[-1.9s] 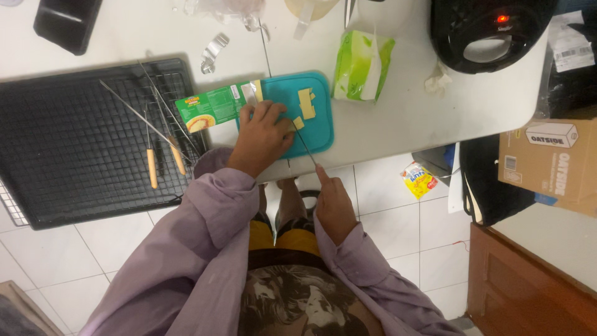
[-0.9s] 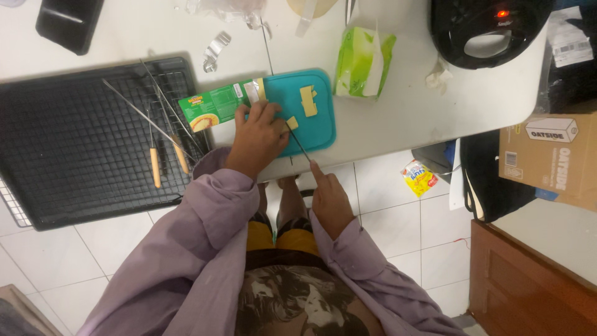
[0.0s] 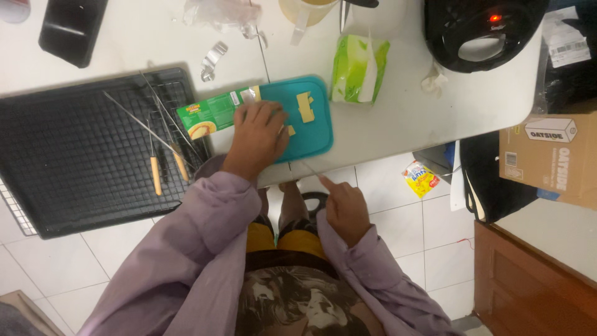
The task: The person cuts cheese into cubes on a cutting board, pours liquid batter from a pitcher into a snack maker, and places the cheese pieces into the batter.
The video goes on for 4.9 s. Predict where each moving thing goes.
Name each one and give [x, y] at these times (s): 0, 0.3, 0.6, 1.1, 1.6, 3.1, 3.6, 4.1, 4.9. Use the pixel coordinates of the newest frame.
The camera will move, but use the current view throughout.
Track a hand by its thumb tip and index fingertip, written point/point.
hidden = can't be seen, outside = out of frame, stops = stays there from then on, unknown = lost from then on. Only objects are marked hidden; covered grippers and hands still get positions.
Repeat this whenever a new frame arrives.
table knife: [313, 173] [325, 160] [339, 153] [307, 169] [290, 151] [327, 138] [330, 151] [306, 142] [302, 140]
pale yellow cheese strips: [290, 131] [288, 130] [285, 129] [280, 127] [280, 122] [303, 97] stops
pale yellow cheese slice: [305, 107] [305, 107] [307, 110] [259, 105] [237, 111] [286, 136] [284, 123] stops
left hand: [285, 131]/[286, 115] [302, 113]/[295, 88] [305, 114]/[301, 104] [258, 109]/[247, 106] [239, 113]/[228, 113] [285, 147]/[278, 134] [278, 138]/[276, 120] [275, 142]/[274, 120] [273, 143]/[273, 118]
right hand: [330, 197]/[320, 175] [347, 194]/[340, 174] [358, 185]/[353, 167] [328, 192]/[317, 172] [310, 183]/[299, 159] [350, 169]/[347, 151] [345, 172]/[336, 151] [330, 167]/[317, 146] [331, 168]/[316, 146]

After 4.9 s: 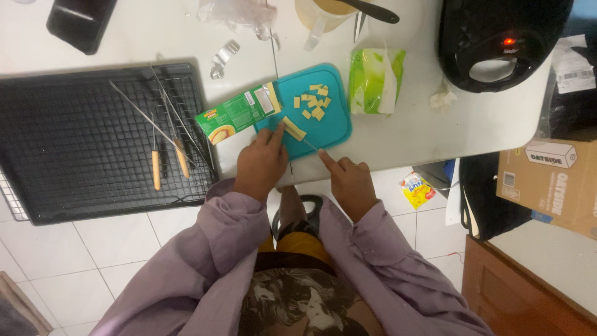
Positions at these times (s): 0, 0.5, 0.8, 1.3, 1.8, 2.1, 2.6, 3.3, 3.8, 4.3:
table knife: [310, 145] [313, 144] [314, 143] [313, 144] [315, 144] [314, 144] [337, 144] [336, 153] [314, 148] [309, 147]
left hand: [282, 146]/[283, 122] [289, 157]/[296, 130] [284, 151]/[287, 130] [284, 152]/[289, 129] [289, 145]/[295, 123] [287, 137]/[287, 114] [288, 135]/[299, 109] [298, 134]/[291, 121] [295, 133]/[293, 125] [295, 131]/[293, 126]
right hand: [336, 173]/[323, 151] [335, 168]/[324, 149] [337, 166]/[327, 149] [335, 167]/[326, 151] [336, 169]/[327, 153] [340, 171]/[328, 153] [355, 168]/[351, 157] [354, 178]/[351, 167] [330, 192]/[327, 162] [324, 194]/[321, 163]

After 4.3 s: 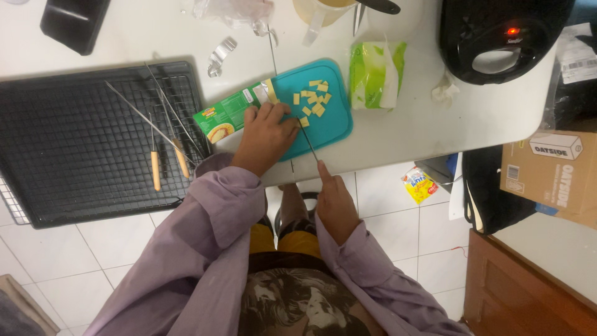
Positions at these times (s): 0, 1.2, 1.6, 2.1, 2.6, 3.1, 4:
table knife: [310, 146] [304, 145] [320, 148] [335, 145] [301, 151] [306, 149] hidden
pale yellow cheese slice: [301, 122] [292, 124] [292, 123] [304, 125] [290, 202] stops
white tissue: [391, 78] [391, 78] [391, 78] [391, 78] [391, 78] [391, 78] [284, 224]
left hand: [296, 129]/[294, 123] [289, 129]/[288, 125] [289, 130]/[288, 125] [295, 123]/[298, 109] [244, 123]/[264, 117] [229, 141]/[254, 137] [290, 178]/[298, 178]
right hand: [325, 193]/[323, 162] [319, 192]/[317, 161] [336, 181]/[331, 159] [350, 182]/[349, 158] [327, 167]/[326, 158] [325, 152]/[336, 139] [302, 192]/[301, 184]

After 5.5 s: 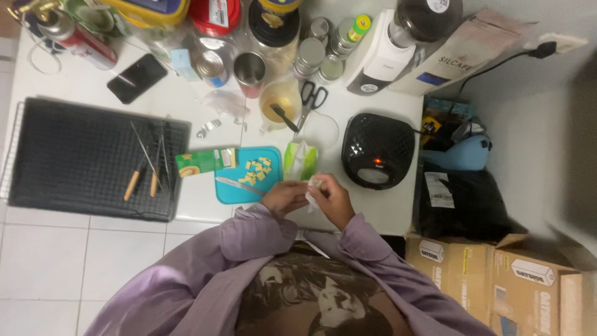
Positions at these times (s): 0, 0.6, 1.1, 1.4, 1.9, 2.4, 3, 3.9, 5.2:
white tissue: [312, 194] [314, 181] stops
black snack maker lid: [378, 149] [378, 149] [378, 149] [378, 149] [366, 143] [373, 129] [370, 112] [370, 104] [385, 100]
plastic batter pitcher: [280, 104] [280, 104] [280, 104] [280, 104] [280, 104] [280, 104] [280, 104] [280, 104] [269, 112]
left hand: [305, 186]/[310, 186] [289, 193]/[295, 199] [297, 183]/[308, 196] [309, 182]/[320, 197] [316, 188]/[323, 198] [315, 186]/[323, 193] [311, 184]/[319, 192] [300, 183]/[309, 189] [251, 139]/[244, 136]
right hand: [311, 191]/[315, 182] [334, 194]/[332, 190] [376, 179]/[365, 179] [369, 178]/[361, 183] [359, 185]/[359, 178] [380, 157]/[383, 143] [393, 118]/[398, 110] [404, 80]/[409, 78] [286, 134]/[288, 126]

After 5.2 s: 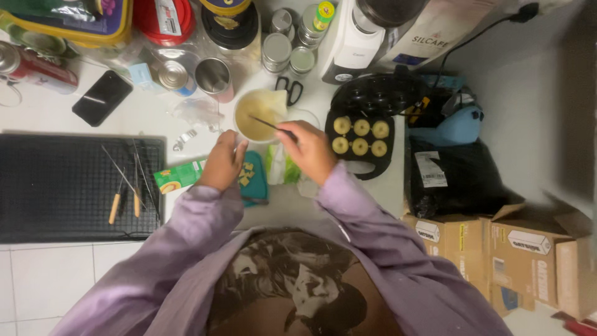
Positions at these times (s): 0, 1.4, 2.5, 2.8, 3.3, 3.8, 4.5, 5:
plastic batter pitcher: [259, 116] [401, 132] [364, 127] [351, 125] [350, 126] [349, 126] [345, 128] [343, 129]
black spatula: [273, 126] [437, 131] [431, 129] [429, 127] [435, 127] [432, 130] stops
left hand: [245, 143]/[236, 141] [390, 147]/[375, 142] [353, 146]/[338, 148] [340, 147]/[326, 148] [340, 146]/[325, 148] [339, 145]/[323, 149] [336, 147]/[319, 150] [333, 149]/[319, 151]
right hand: [279, 137]/[281, 128] [494, 133]/[485, 134] [466, 131]/[459, 131] [462, 129]/[455, 128] [469, 129]/[463, 128] [466, 131]/[460, 130] stops

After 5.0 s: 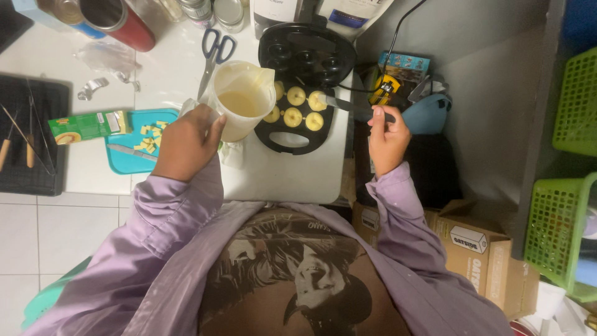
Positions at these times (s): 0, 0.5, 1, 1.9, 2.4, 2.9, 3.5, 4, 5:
plastic batter pitcher: [241, 98] [258, 103] [296, 112] [310, 123] [303, 125] [284, 128] [259, 104] [253, 104] [253, 105]
black spatula: [355, 108] [364, 107] [374, 118] [367, 132] [377, 132] [376, 130] [374, 130] [367, 130] [368, 129]
left hand: [223, 119]/[209, 121] [240, 121]/[226, 121] [284, 124]/[269, 120] [293, 134]/[281, 129] [287, 136]/[276, 131] [263, 141]/[253, 139] [238, 122]/[228, 121] [232, 123]/[221, 121] [233, 124]/[223, 120]
right hand: [377, 110]/[374, 109] [387, 109]/[383, 109] [407, 126]/[402, 124] [396, 133]/[386, 132] [419, 135]/[408, 135] [408, 132]/[400, 132] [405, 132]/[396, 132] [398, 131]/[390, 132] [398, 131]/[390, 132]

